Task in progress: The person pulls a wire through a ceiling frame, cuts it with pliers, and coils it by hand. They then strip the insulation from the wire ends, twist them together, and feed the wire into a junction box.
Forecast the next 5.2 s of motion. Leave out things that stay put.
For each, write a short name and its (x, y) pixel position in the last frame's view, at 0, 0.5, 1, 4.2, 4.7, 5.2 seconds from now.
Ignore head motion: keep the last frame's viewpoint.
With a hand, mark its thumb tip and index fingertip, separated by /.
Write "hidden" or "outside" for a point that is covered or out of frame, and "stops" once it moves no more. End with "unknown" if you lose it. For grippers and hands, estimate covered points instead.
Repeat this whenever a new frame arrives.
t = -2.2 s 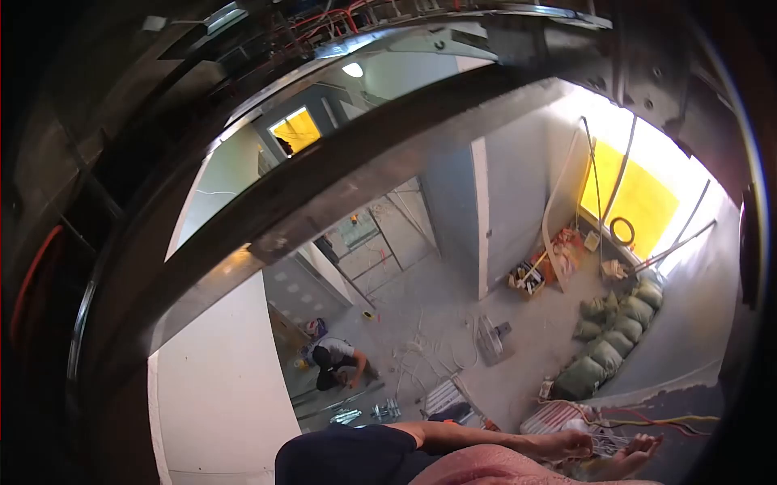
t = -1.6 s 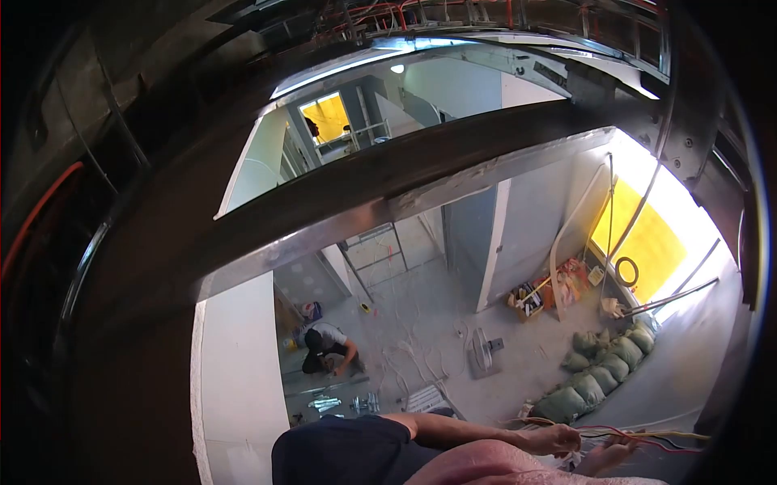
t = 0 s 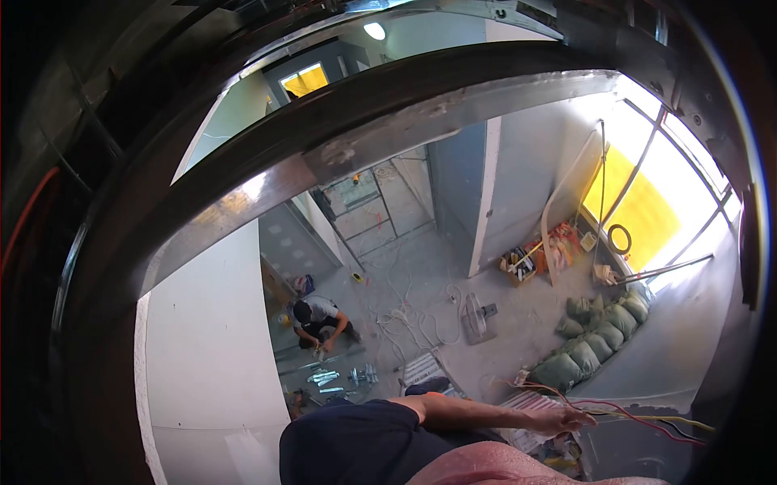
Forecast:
bundle of red, yellow and black wires: (637, 418) (640, 423) (643, 428) hidden hidden (676, 416)

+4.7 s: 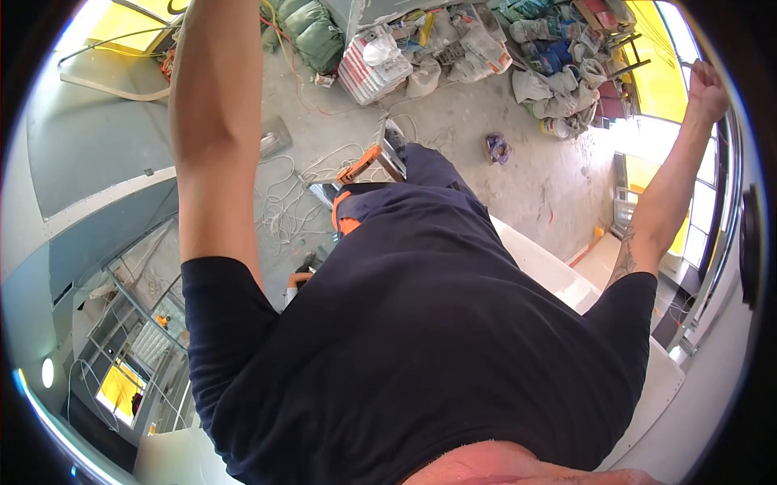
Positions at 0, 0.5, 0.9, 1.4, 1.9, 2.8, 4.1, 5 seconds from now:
coil of thin silver wire: hidden hidden outside (552, 20) (503, 82) (436, 47) (446, 72) (438, 91)
red-handled pliers: hidden hidden hidden hidden hidden hidden (554, 209) (496, 107)

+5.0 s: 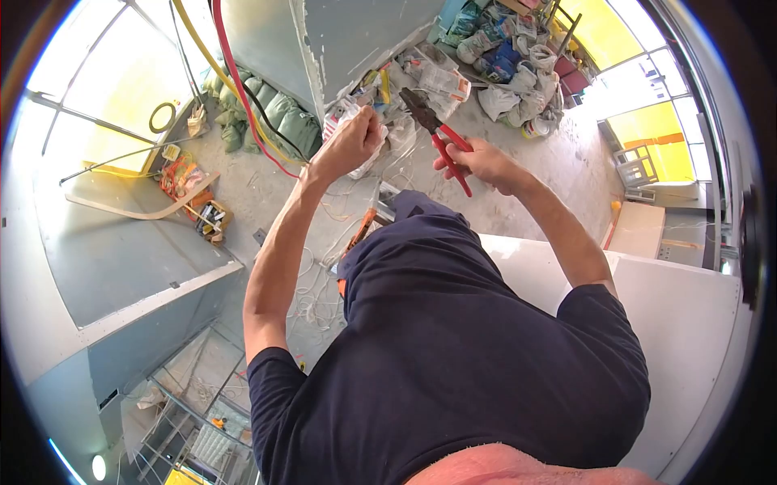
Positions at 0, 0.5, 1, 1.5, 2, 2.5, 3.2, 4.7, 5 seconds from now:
coil of thin silver wire: (382, 139) (392, 153) (390, 149) (355, 162) (354, 157) (357, 146) (333, 144) (331, 114) (327, 119)
red-handled pliers: (437, 131) (437, 132) (453, 129) (497, 201) (522, 239) (546, 237) (474, 219) (412, 160) (412, 160)
left hand: (379, 130)/(369, 128) (385, 140)/(378, 138) (385, 136)/(379, 134) (349, 133)/(338, 136) (344, 137)/(329, 145) (346, 124)/(331, 131) (344, 120)/(331, 126) (290, 103)/(278, 115) (278, 113)/(268, 125)
right hand: (448, 146)/(440, 150) (446, 142)/(440, 148) (448, 144)/(452, 156) (491, 212)/(490, 198) (498, 253)/(500, 249) (515, 276)/(507, 256) (469, 244)/(461, 224) (376, 71)/(365, 74) (369, 69)/(356, 76)

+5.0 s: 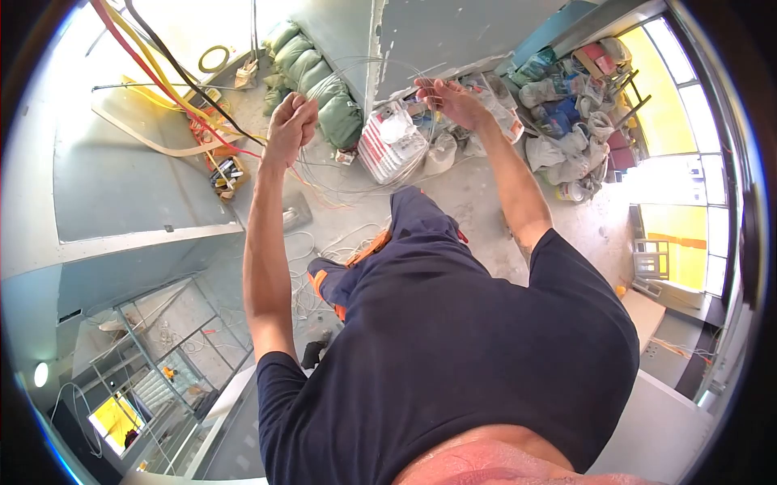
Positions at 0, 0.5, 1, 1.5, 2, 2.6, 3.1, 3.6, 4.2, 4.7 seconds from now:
coil of thin silver wire: (370, 124) (373, 130) (387, 130) (399, 154) (398, 167) (390, 166) (401, 165) (406, 164) (399, 157) (400, 147)
left hand: (315, 99)/(299, 110) (319, 107)/(304, 118) (322, 110)/(311, 121) (340, 105)/(322, 107) (360, 122)/(348, 128) (356, 122)/(338, 131) (369, 129)/(354, 123) (371, 140)/(347, 133) (354, 123)/(343, 122) (353, 105)/(340, 102)
right hand: (437, 82)/(419, 84) (442, 88)/(431, 80) (446, 83)/(438, 74) (444, 105)/(436, 97) (433, 109)/(428, 101) (428, 124)/(419, 114) (441, 129)/(431, 119) (447, 132)/(435, 124) (433, 123)/(425, 115) (435, 111)/(427, 103)

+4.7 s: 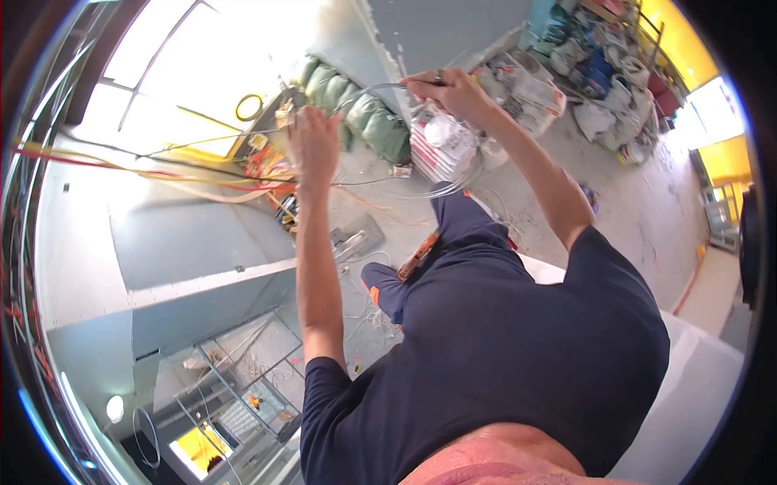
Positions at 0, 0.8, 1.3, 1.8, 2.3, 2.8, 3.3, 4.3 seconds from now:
coil of thin silver wire: (395, 139) (383, 144) (376, 149) (373, 147) (373, 146) (384, 141) (395, 140) (403, 138)
left hand: (335, 113)/(323, 115) (320, 118)/(303, 133) (320, 120)/(302, 136) (317, 119)/(301, 137) (310, 120)/(292, 137) (318, 116)/(301, 135) (325, 118)/(307, 137) (337, 120)/(323, 140)
right hand: (413, 89)/(404, 85) (435, 109)/(427, 86) (434, 111)/(433, 101) (435, 112)/(433, 104) (441, 101)/(438, 101) (445, 99)/(444, 96) (457, 102)/(455, 96) (465, 106)/(465, 99)

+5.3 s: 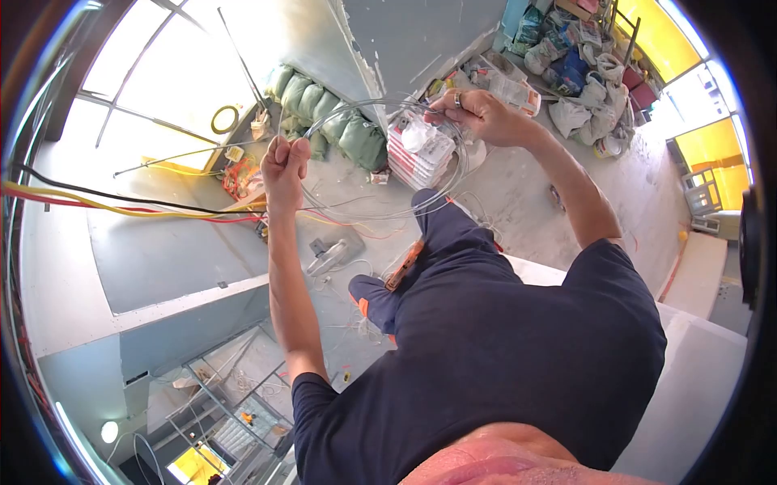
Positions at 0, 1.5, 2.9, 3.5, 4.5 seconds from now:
coil of thin silver wire: (379, 159) (414, 191) (458, 180) (563, 191) hidden
left hand: (302, 139)/(283, 161) (318, 139)/(301, 170) (341, 126)/(335, 153) (306, 136)/(324, 156) (284, 148)/(304, 157)
right hand: (448, 115)/(434, 111) (493, 110)/(470, 114) (510, 74)/(487, 68) (576, 137)/(570, 133) (411, 197)/(379, 168)

